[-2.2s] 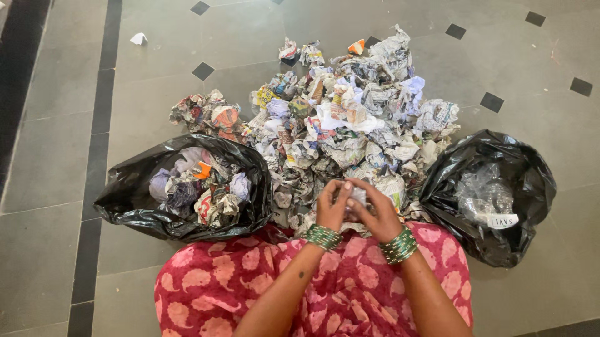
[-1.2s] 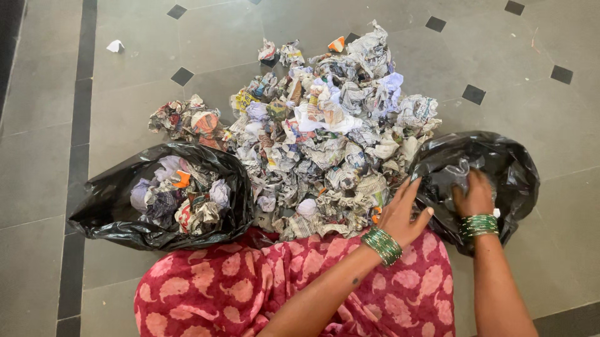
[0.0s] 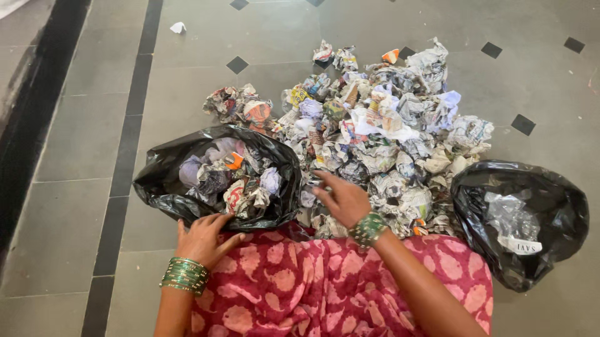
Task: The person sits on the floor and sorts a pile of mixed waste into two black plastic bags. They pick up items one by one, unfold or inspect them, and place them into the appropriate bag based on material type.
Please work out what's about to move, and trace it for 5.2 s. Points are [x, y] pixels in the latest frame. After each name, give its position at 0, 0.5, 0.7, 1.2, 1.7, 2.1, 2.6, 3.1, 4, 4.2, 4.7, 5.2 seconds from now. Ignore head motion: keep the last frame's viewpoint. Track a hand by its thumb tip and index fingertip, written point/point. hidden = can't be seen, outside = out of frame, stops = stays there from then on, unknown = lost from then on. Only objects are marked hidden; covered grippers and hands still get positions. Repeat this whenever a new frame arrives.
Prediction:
clear plastic cup: hidden hidden hidden hidden [319, 204] [337, 209] [352, 208] [353, 204] [353, 206] [355, 207] [346, 199] [344, 198]
left hand: [239, 236]/[230, 211] [179, 225]/[177, 215] [185, 234]/[184, 223] [308, 249]/[304, 236] [315, 227]/[314, 225] [321, 212]/[322, 210] [343, 195]/[338, 195] [345, 193]/[345, 194] [349, 214]/[343, 198] [348, 209]/[335, 191] [338, 198]/[330, 186] [345, 207]/[334, 185]
right hand: [314, 191]/[316, 172] [285, 161]/[282, 130] [291, 176]/[290, 152] [295, 226]/[293, 206] [326, 222]/[316, 209] [355, 216]/[347, 205] [353, 203]/[350, 196] [363, 193]/[367, 202] [360, 192]/[361, 193] [364, 195]/[362, 192] [352, 208]/[353, 186] [353, 209]/[346, 194]

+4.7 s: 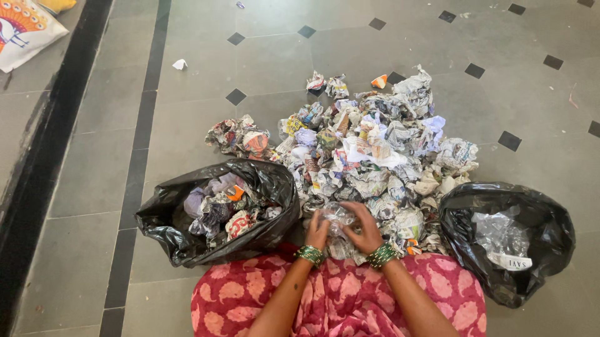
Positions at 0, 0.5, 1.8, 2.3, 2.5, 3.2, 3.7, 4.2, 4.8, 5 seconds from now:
left hand: [330, 217]/[323, 206] [336, 226]/[325, 205] [337, 219]/[335, 213] [328, 216]/[327, 212] [326, 219]/[326, 217] [336, 223]/[329, 204] [331, 220]/[331, 214] [329, 222]/[329, 213] [332, 221]/[338, 208] [334, 222]/[339, 207]
right hand: [341, 227]/[341, 206] [343, 228]/[335, 215] [349, 221]/[344, 211] [342, 227]/[339, 204] [348, 221]/[335, 210] [348, 222]/[348, 205] [339, 226]/[342, 222] [337, 232]/[337, 215] [348, 222]/[350, 211] [348, 223]/[353, 213]

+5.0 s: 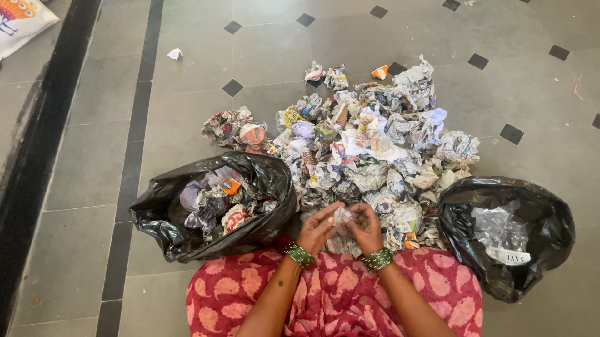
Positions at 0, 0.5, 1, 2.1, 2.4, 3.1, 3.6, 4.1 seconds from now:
clear plastic cup: [341, 218] [334, 222] [360, 219] [495, 223] [491, 219] hidden hidden hidden
white-lavender paper sheet: hidden hidden hidden [343, 225] [343, 225] [335, 217] [329, 212] [329, 220]
left hand: [331, 219]/[337, 204] [338, 224]/[336, 215] [357, 220]/[359, 217] [481, 259]/[477, 228] [433, 235]/[439, 230] [327, 223]/[325, 212] [331, 223]/[328, 217] [334, 225]/[329, 208]
right hand: [345, 220]/[350, 209] [341, 227]/[343, 218] [360, 228]/[361, 210] [480, 232]/[501, 211] [476, 218]/[483, 204] [344, 224]/[342, 217] [339, 220]/[337, 215] [337, 227]/[339, 213]

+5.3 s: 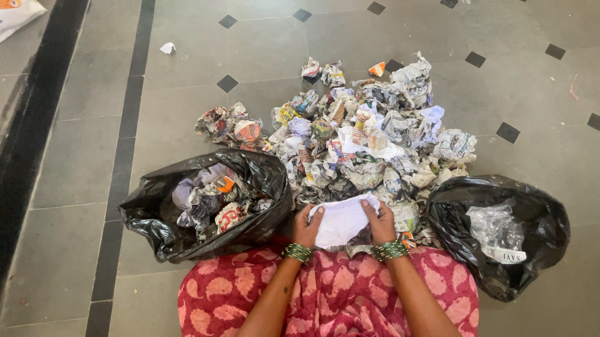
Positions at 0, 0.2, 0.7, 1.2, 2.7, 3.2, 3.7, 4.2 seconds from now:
white-lavender paper sheet: [343, 220] [349, 220] [339, 202] [339, 211] [338, 217] [334, 229] [328, 229] [318, 225]
left hand: [323, 209]/[323, 213] [333, 219]/[326, 211] [316, 208]/[321, 200] [323, 214]/[326, 207] [338, 225]/[335, 202] [325, 226]/[329, 211] [318, 219]/[331, 212] [324, 222]/[322, 213]
right hand: [365, 203]/[363, 204] [370, 199]/[366, 204] [367, 211]/[358, 203] [356, 216]/[355, 200] [342, 228]/[345, 212] [332, 234]/[339, 203] [331, 229]/[324, 216] [329, 231]/[311, 216]

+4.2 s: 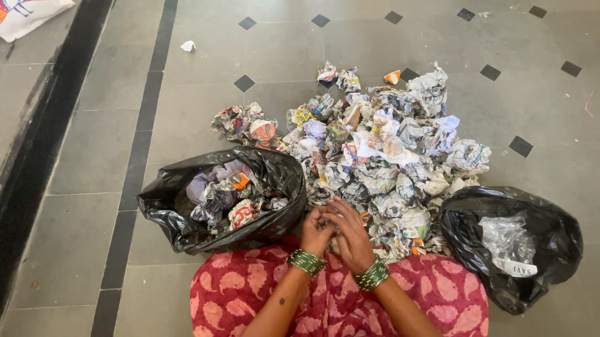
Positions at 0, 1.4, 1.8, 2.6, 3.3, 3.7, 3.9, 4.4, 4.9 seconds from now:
white-lavender paper sheet: [330, 224] hidden [216, 209] stops
left hand: [336, 222]/[334, 212] [243, 199]/[234, 185] [346, 214]/[350, 205] [348, 219]/[344, 209] [352, 217]/[345, 204] [331, 206]/[333, 211] [324, 204]/[329, 210] [332, 205]/[328, 202] [349, 217]/[344, 209]
right hand: [342, 229]/[326, 214] [324, 209]/[312, 188] [407, 214]/[405, 196] [418, 210]/[430, 187] [351, 223]/[358, 212] [349, 222]/[352, 219] [355, 212]/[353, 212] [354, 213]/[352, 209] [358, 208]/[357, 206]

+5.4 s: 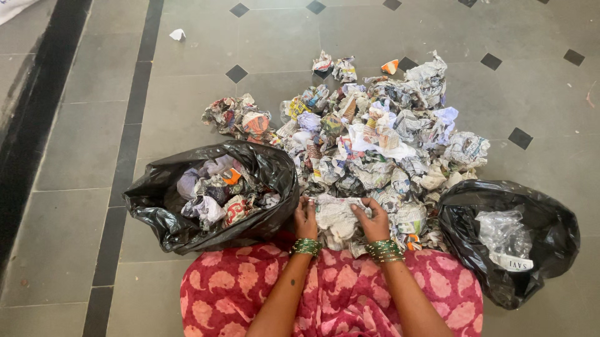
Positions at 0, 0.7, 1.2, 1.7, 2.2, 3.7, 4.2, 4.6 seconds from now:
crumpled newspaper piece with red print: [338, 215] [345, 215] [348, 208] [347, 211] [347, 213] [330, 206] [329, 208] [335, 211]
left hand: [310, 202]/[310, 199] [309, 200]/[310, 198] [324, 206]/[318, 201] [315, 201]/[318, 199] [310, 198]/[318, 208] [316, 204]/[314, 201] [320, 204]/[313, 206] [319, 203]/[315, 206]
right hand: [353, 207]/[357, 206] [376, 198]/[376, 190] [360, 209]/[371, 191] [372, 201]/[373, 197] [382, 197]/[376, 203] [333, 226]/[332, 213] [335, 220]/[335, 208] [332, 222]/[338, 199]

